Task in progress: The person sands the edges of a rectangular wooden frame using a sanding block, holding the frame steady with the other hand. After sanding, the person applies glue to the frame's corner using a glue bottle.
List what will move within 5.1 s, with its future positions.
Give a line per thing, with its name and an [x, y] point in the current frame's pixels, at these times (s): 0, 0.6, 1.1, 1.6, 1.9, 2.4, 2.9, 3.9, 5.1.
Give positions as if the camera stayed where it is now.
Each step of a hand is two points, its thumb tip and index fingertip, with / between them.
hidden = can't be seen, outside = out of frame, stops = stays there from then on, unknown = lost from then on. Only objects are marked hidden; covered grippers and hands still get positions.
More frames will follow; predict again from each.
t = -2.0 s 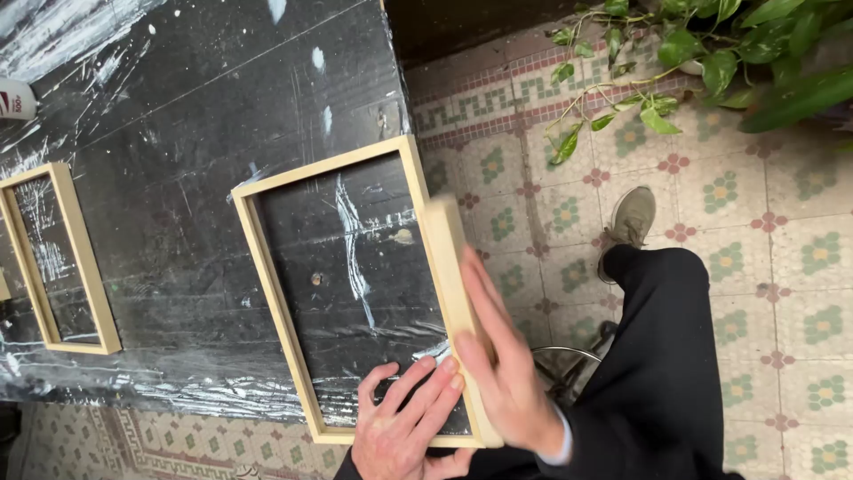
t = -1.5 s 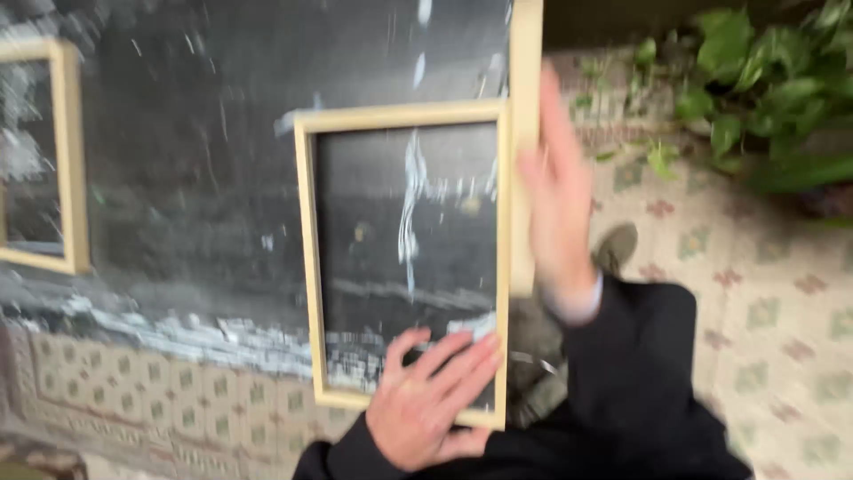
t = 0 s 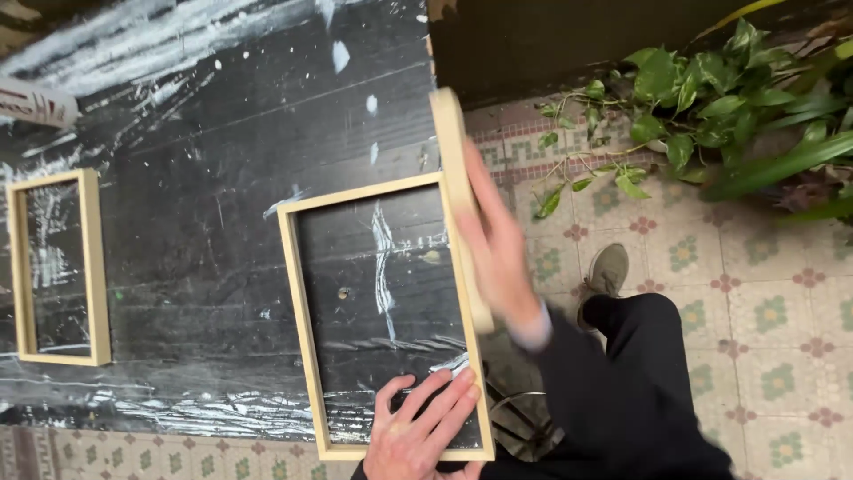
rectangular wooden frame: [386, 323] [389, 322] [380, 319] [380, 319] [383, 322] [387, 315] [390, 303] [405, 282] [415, 300]
wooden sanding block: [461, 211] [474, 231] [488, 320] [489, 352] [470, 252] [484, 309] [489, 330] [532, 405] [479, 213]
left hand: [484, 453]/[469, 387] [484, 457]/[468, 393] [486, 458]/[466, 395] [492, 460]/[470, 398] [488, 463]/[471, 400] [493, 461]/[475, 396] [494, 455]/[477, 386] [503, 451]/[493, 368] [496, 450]/[494, 377]
right hand: [460, 207]/[471, 147] [474, 233]/[481, 174] [490, 339]/[491, 284] [492, 364]/[495, 309] [475, 265]/[481, 203] [486, 327]/[489, 262] [494, 352]/[495, 288] [528, 420]/[548, 356] [468, 227]/[489, 152]

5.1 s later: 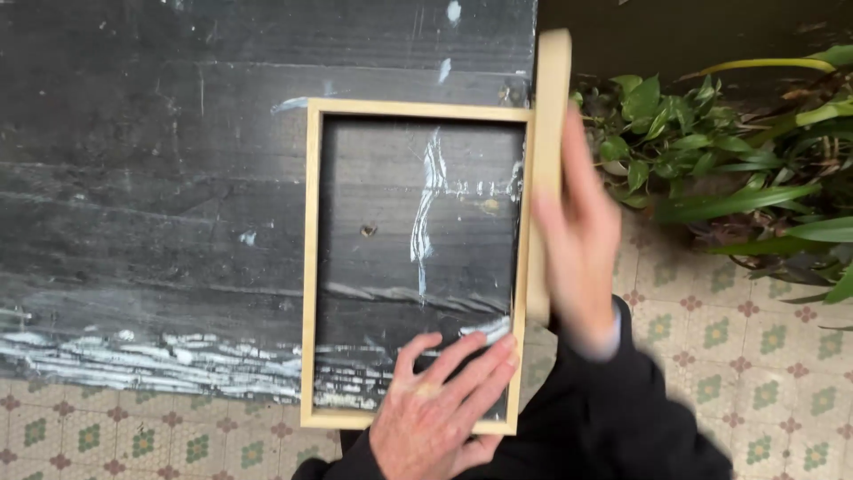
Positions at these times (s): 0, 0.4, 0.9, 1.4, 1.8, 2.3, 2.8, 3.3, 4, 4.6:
wooden sanding block: [546, 176] [534, 308] [552, 197] [545, 141] [542, 242] [535, 226] [535, 209] [532, 223] [535, 325] [527, 198]
left hand: [491, 434]/[511, 356] [494, 424]/[505, 342] [490, 424]/[510, 342] [489, 434]/[504, 348] [493, 425]/[506, 343] [492, 424]/[503, 342] [491, 424]/[499, 348] stops
right hand: [535, 188]/[574, 112] [525, 325]/[544, 266] [552, 207]/[578, 140] [534, 144]/[564, 76] [538, 273]/[566, 207] [530, 239]/[561, 183] [527, 225]/[550, 174] [524, 239]/[550, 185] [533, 353]/[559, 281] [519, 205]/[530, 142]

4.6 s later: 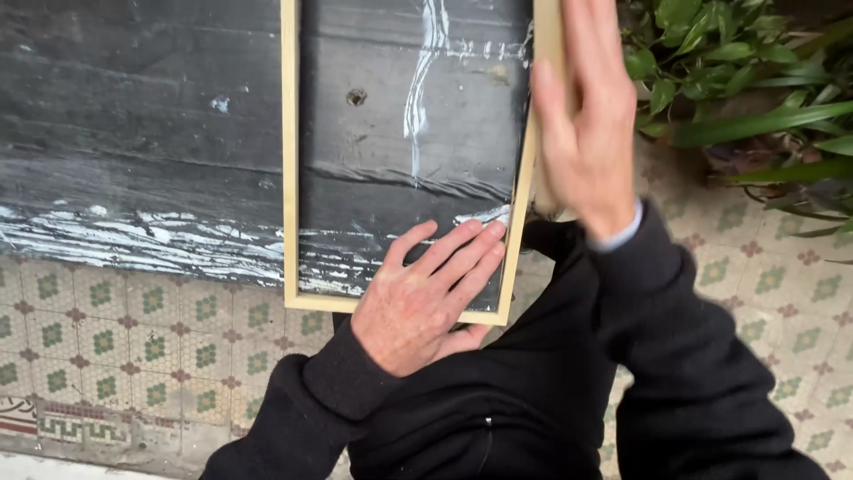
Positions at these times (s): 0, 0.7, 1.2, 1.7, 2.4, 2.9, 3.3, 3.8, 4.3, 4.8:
rectangular wooden frame: [409, 140] [405, 133] [394, 141] [407, 150] [423, 162] [360, 158] [360, 155] [364, 166] [358, 167] [345, 177]
wooden sanding block: [549, 73] [638, 111] [627, 257] [640, 277] [634, 272] [566, 315] [540, 324] [530, 324] [550, 308] [535, 232]
left hand: [482, 328]/[497, 243] [477, 335]/[500, 238] [477, 366]/[506, 333] unknown
right hand: [539, 81]/outside [637, 109]/[668, 52] [624, 257]/[648, 214] [637, 284]/[661, 240] [630, 281]/[659, 226] [571, 330]/[591, 260] [538, 342]/[557, 279] [526, 343]/[547, 284] [548, 324]/[570, 259] [532, 255]/[565, 179]

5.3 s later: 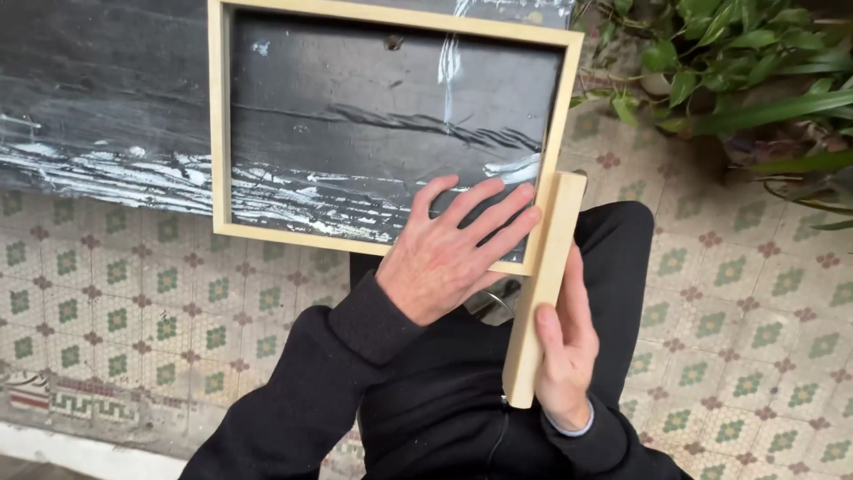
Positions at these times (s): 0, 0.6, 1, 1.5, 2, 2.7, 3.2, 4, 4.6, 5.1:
rectangular wooden frame: [389, 133] [395, 138] [412, 131] [427, 134] [418, 131] [400, 144] [390, 147] [389, 148] [415, 141] [425, 134]
wooden sanding block: [544, 289] [572, 121] [562, 136] [558, 117] [562, 149] [575, 132] [574, 79] [576, 85] [556, 234] [566, 132]
right hand: [548, 284]/[580, 224] [570, 134]/[604, 78] [563, 145]/[598, 90] [555, 116]/[587, 67] [558, 167]/[594, 107] [566, 173]/[597, 113] [578, 96]/[607, 37] [578, 101]/[606, 41] [552, 238]/[577, 180] [558, 178]/[585, 118]

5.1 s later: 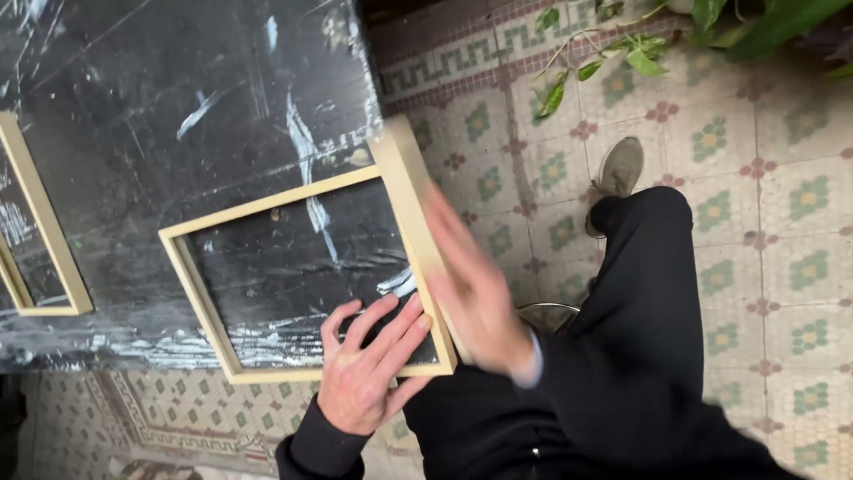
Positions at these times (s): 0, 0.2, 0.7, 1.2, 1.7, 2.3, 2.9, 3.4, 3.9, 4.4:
rectangular wooden frame: [304, 283] [307, 293] [308, 287] [303, 287] [311, 279] [303, 275] [303, 264] [309, 276] [305, 270] [301, 275]
wooden sanding block: [421, 240] [429, 262] [456, 351] [449, 317] [438, 232] [454, 301] [462, 286] [429, 179] [403, 186] [427, 258]
left hand: [431, 383]/[426, 322] [431, 380]/[424, 322] [431, 379]/[424, 319] [434, 375]/[425, 313] [436, 372]/[417, 312] [437, 372]/[420, 310] [431, 369]/[422, 309] [431, 371]/[427, 308] [435, 371]/[424, 302] [434, 363]/[419, 300]
right hand: [434, 282]/[431, 223] [432, 281]/[429, 220] [455, 354]/[448, 294] [446, 321]/[450, 253] [432, 262]/[452, 186] [446, 315]/[472, 245] [455, 310]/[482, 238] [424, 213]/[453, 137] [401, 214]/[421, 137] [428, 276]/[417, 219]

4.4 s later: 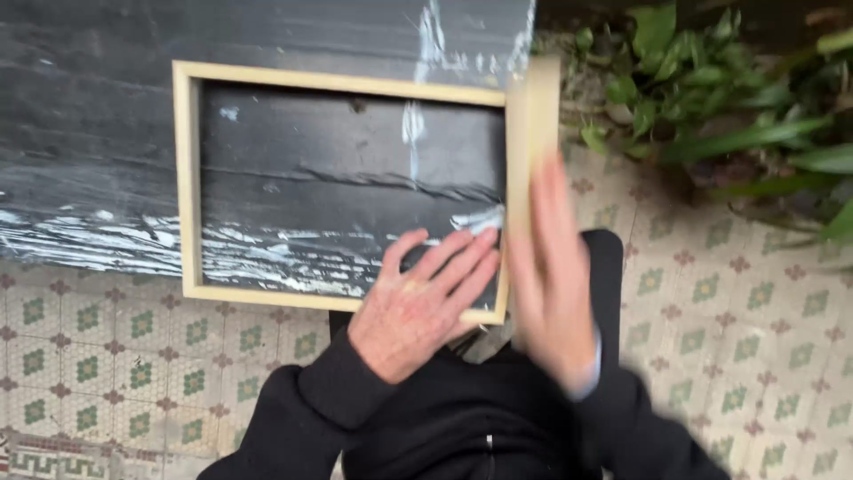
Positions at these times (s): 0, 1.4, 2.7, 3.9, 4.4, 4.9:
rectangular wooden frame: [346, 192] [352, 196] [345, 190] [350, 203] stops
wooden sanding block: [533, 200] [519, 254] [503, 294] [540, 138] [530, 223] [513, 301]
left hand: [472, 316]/[495, 244] [470, 322]/[489, 247] [467, 319]/[479, 264] [467, 335]/[492, 257] stops
right hand: [521, 220]/[543, 159] [506, 269]/[531, 203] [496, 329]/[501, 286] [535, 183]/[561, 123] [526, 233]/[556, 170] [510, 316]/[529, 263]

